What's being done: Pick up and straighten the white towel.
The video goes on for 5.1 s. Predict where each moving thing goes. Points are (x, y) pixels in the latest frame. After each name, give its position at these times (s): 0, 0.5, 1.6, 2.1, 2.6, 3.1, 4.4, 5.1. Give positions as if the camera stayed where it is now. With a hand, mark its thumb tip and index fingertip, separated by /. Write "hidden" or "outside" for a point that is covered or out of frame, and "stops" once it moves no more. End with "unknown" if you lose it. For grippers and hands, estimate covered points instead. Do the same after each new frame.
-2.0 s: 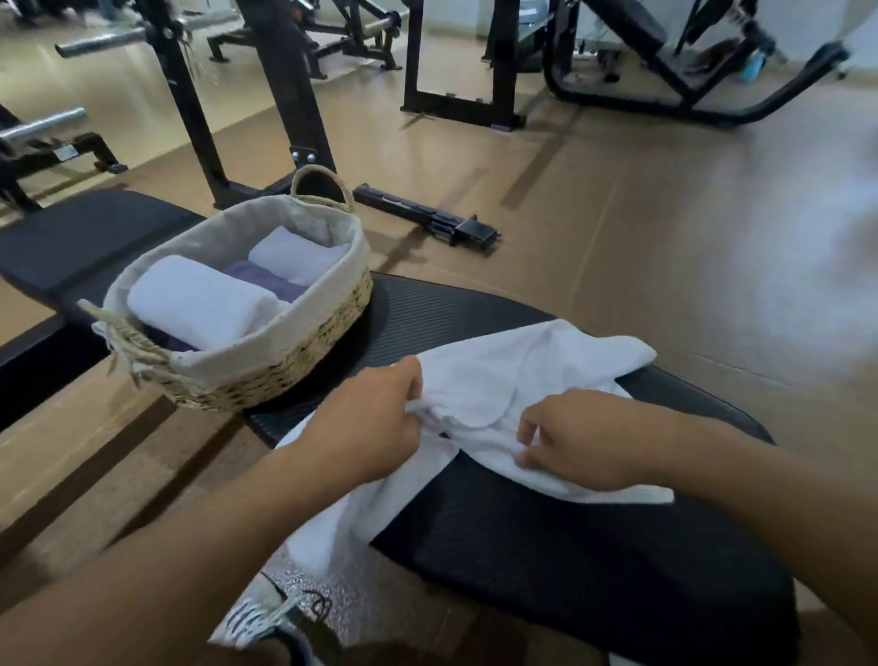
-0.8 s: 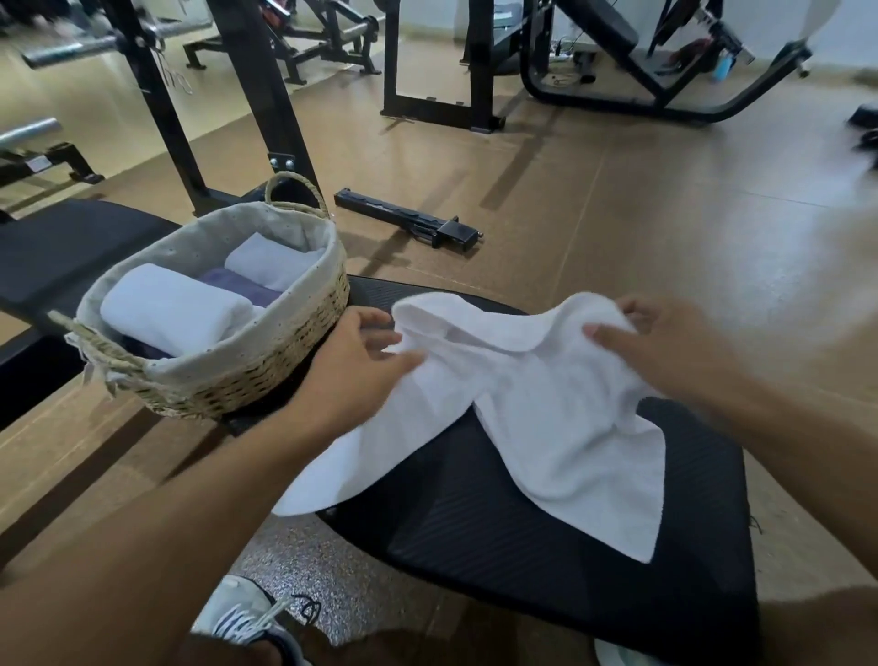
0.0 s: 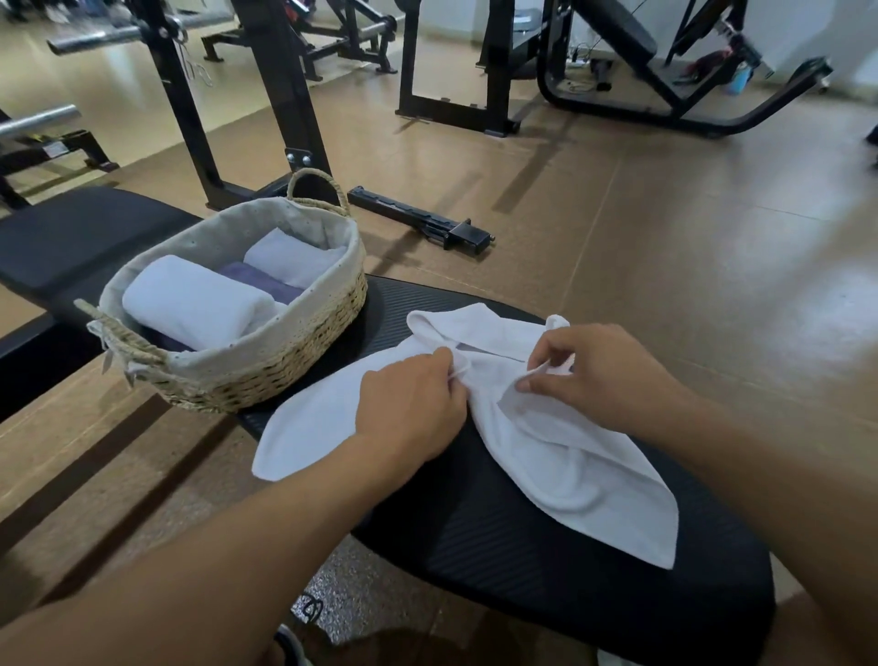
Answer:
white towel: (494, 405) (492, 409) (498, 426) (452, 432) (425, 464) (426, 465) (430, 439) (452, 444)
left hand: (456, 366)/(440, 381) (462, 384)/(451, 384) (493, 384)/(491, 394) (358, 415)/(344, 414) (357, 348)/(354, 355) (376, 339)/(372, 348) (339, 319)/(339, 328) (359, 321)/(367, 340)
right hand: (515, 381)/(536, 379) (501, 361)/(488, 371) (495, 369)/(492, 369) (494, 381)/(473, 361) (505, 436)/(488, 430) (497, 446)/(486, 430) (577, 385)/(612, 386) (610, 366)/(596, 347)

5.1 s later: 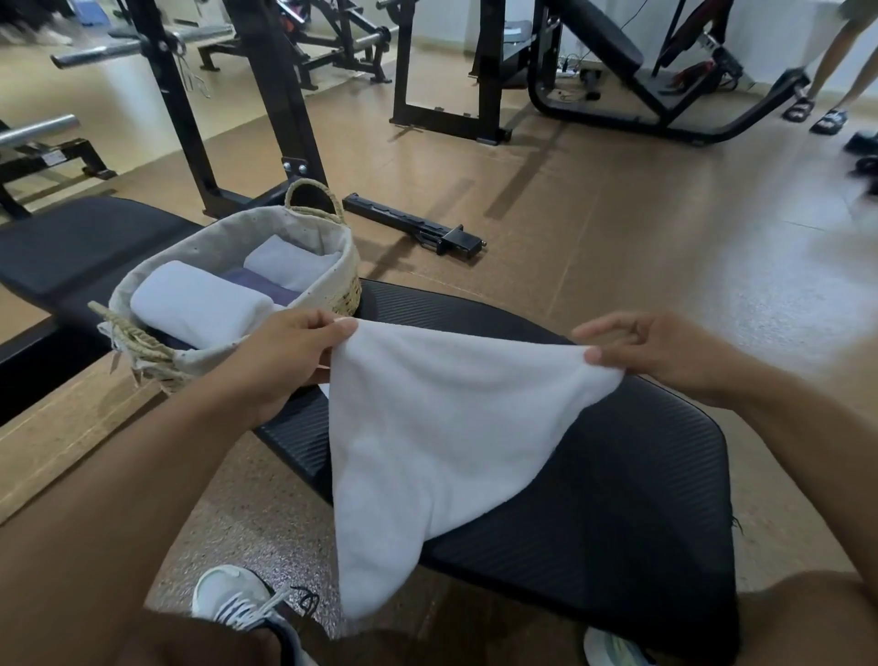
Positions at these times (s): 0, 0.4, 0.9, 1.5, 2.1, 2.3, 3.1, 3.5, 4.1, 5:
white towel: (439, 433) (444, 418) (512, 548) (473, 452) (476, 446) (492, 450) (478, 465) (458, 496) (443, 501) (465, 473)
left hand: (354, 320)/(361, 338) (367, 313)/(363, 318) (299, 290)/(303, 311) (364, 327)/(348, 335) (392, 330)/(405, 343) (396, 382)/(395, 386) (409, 324)/(393, 337) (447, 370)/(421, 377) (424, 383)/(424, 384) (423, 375)/(420, 336)
right hand: (583, 359)/(571, 343) (585, 323)/(607, 323) (707, 331)/(698, 356) (541, 315)/(541, 323) (536, 301)/(542, 319) (551, 340)/(560, 360) (514, 303)/(531, 316) (434, 367)/(446, 372) (424, 378)/(439, 379) (458, 355)/(470, 345)

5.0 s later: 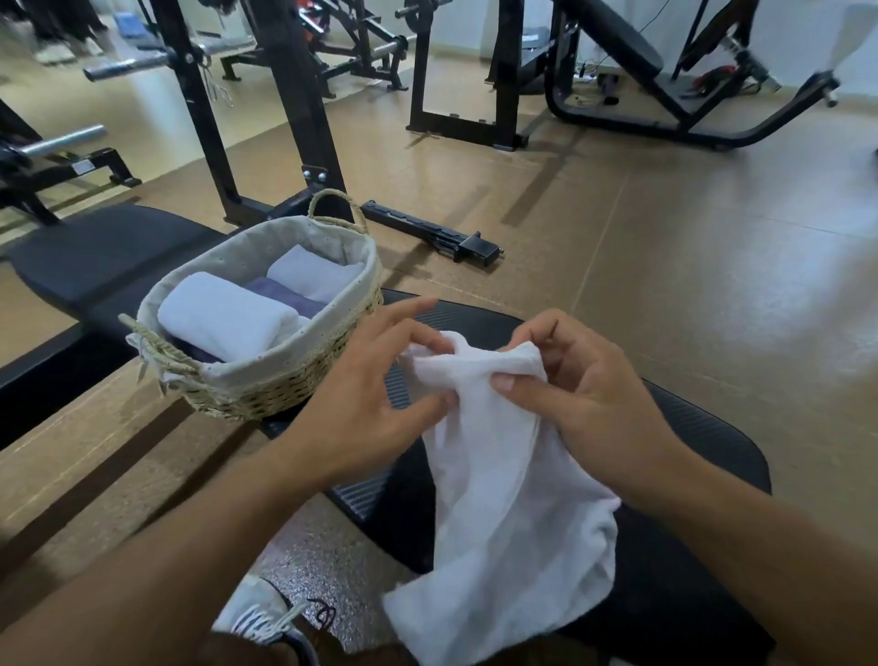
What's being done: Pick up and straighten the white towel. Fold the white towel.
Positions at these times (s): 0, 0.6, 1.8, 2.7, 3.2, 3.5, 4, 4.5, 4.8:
white towel: (501, 501) (503, 472) (455, 479) (475, 443) (482, 462) (481, 462) (478, 464) (483, 460) (486, 459)
left hand: (454, 395)/(451, 354) (456, 378)/(408, 353) (449, 357)/(423, 380) (366, 399)/(353, 396) (470, 421)/(483, 392) (484, 462)/(493, 422) (485, 462)/(483, 407) (497, 460)/(486, 411) (508, 470)/(488, 427)
right hand: (493, 377)/(506, 366) (538, 340)/(528, 330) (466, 483)/(463, 446) (581, 391)/(581, 396) (555, 489)/(547, 497) (569, 419)/(564, 410) (539, 428)/(552, 418) (594, 386)/(607, 386) (579, 462)/(601, 477)

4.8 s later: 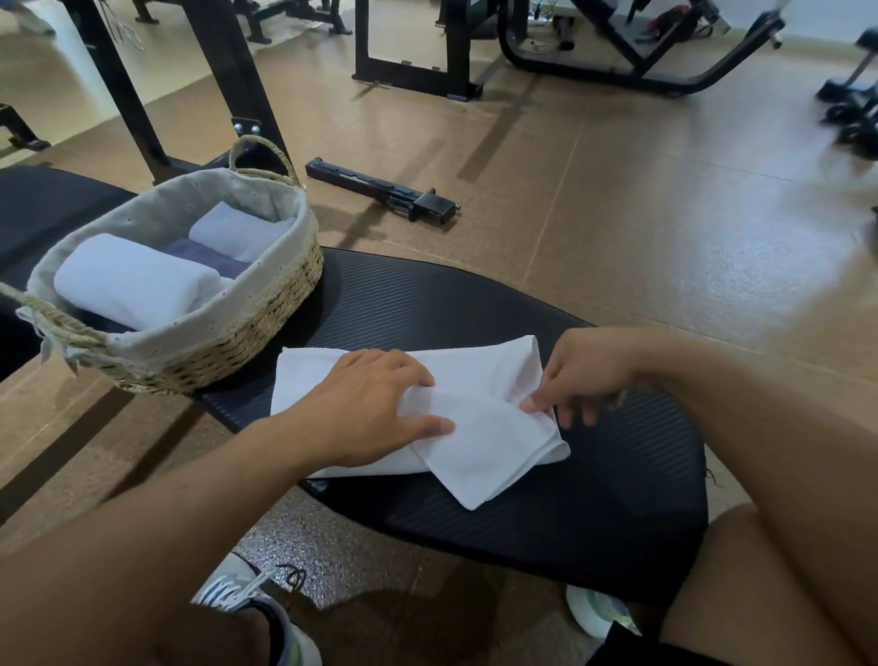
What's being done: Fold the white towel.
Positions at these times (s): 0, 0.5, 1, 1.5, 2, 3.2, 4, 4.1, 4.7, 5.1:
white towel: (432, 412) (434, 415) (411, 414) (408, 411) (411, 411) (422, 407) (421, 394) (422, 402) (432, 428) (426, 413)
left hand: (452, 420)/(435, 381) (443, 395)/(436, 377) (345, 382)/(366, 360) (349, 349)/(339, 363) (345, 344)/(329, 364) (313, 349)/(302, 351) (296, 335)/(304, 370) (303, 336)/(309, 373) (316, 388)/(301, 392) (306, 371)/(292, 373)
right hand: (523, 407)/(546, 420) (576, 442)/(591, 446) (448, 511)/(432, 429) (478, 459)/(441, 397) (486, 412)/(494, 416) (498, 371)/(519, 363) (525, 321)/(519, 322) (537, 340)/(525, 338) (536, 366)/(548, 358) (517, 346)/(532, 346)

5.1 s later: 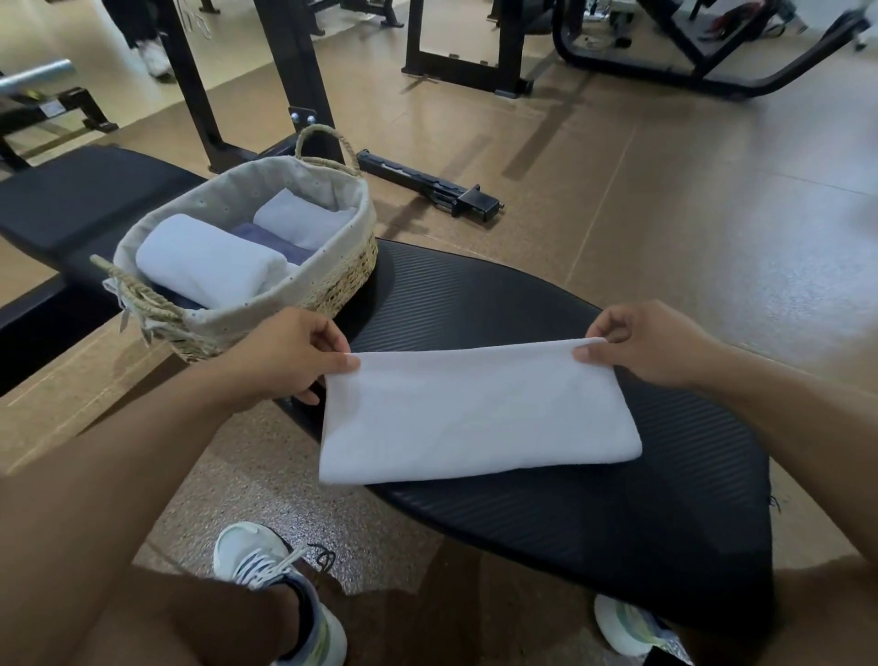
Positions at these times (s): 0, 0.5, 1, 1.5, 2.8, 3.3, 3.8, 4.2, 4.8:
white towel: (476, 411) (480, 415) (490, 354) (518, 430) (525, 397) (457, 413) (450, 411) (433, 400) (431, 402)
left hand: (361, 359)/(348, 360) (366, 374)/(345, 375) (369, 329)/(322, 317) (398, 376)/(393, 377) (530, 410)/(514, 348) (407, 324)/(411, 355) (434, 361)/(415, 347) (397, 347)/(405, 316) (396, 349)/(390, 333)
right hand: (574, 351)/(590, 351) (568, 368)/(578, 363) (626, 337)/(610, 316) (625, 387)/(626, 377) (596, 312)/(596, 324) (450, 318)/(469, 320) (454, 380)/(453, 352) (422, 432)/(427, 335) (392, 485)/(397, 372)

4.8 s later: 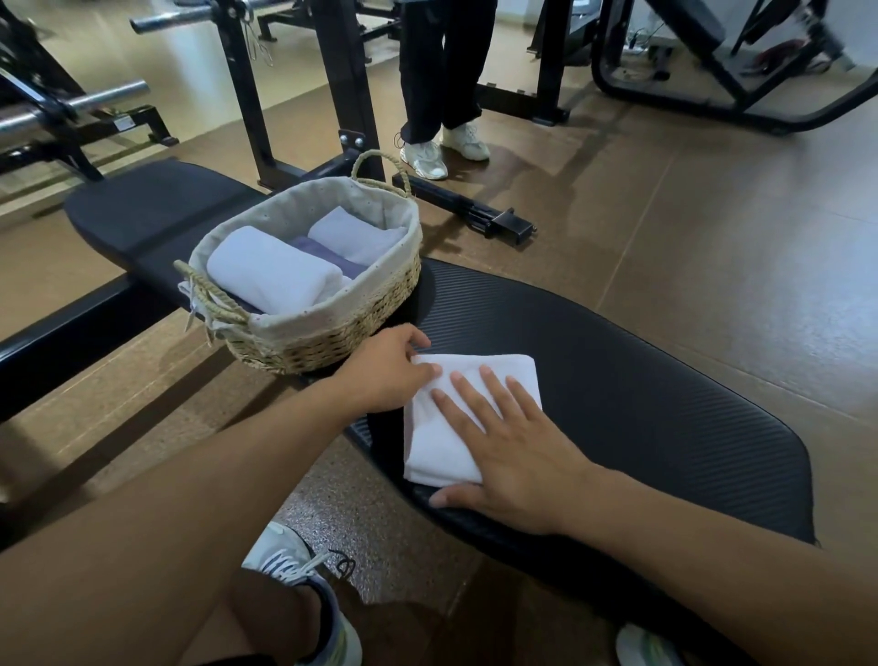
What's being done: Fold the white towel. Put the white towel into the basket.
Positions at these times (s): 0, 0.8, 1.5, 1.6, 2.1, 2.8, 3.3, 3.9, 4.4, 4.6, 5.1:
white towel: (469, 416) (497, 429) (510, 366) (507, 369) (521, 389) (526, 405) (536, 408) (549, 384) (512, 397) (495, 405) (488, 415)
left hand: (437, 362)/(431, 347) (467, 412)/(458, 358) (415, 346)/(429, 333) (433, 344)/(448, 307) (494, 421)/(508, 339) (522, 417)/(506, 358) (528, 457)/(501, 384) (537, 357)/(514, 302) (503, 392)/(473, 353) (497, 399)/(475, 364) (487, 419)/(467, 371)
right hand: (431, 493)/(439, 385) (521, 422)/(526, 376) (547, 352)/(533, 329) (546, 354)/(531, 332) (550, 392)/(549, 363) (563, 424)/(553, 409) (549, 440)/(546, 356) (544, 368)/(569, 258) (490, 388)/(488, 317) (479, 390)/(464, 377) (473, 412)/(459, 364)

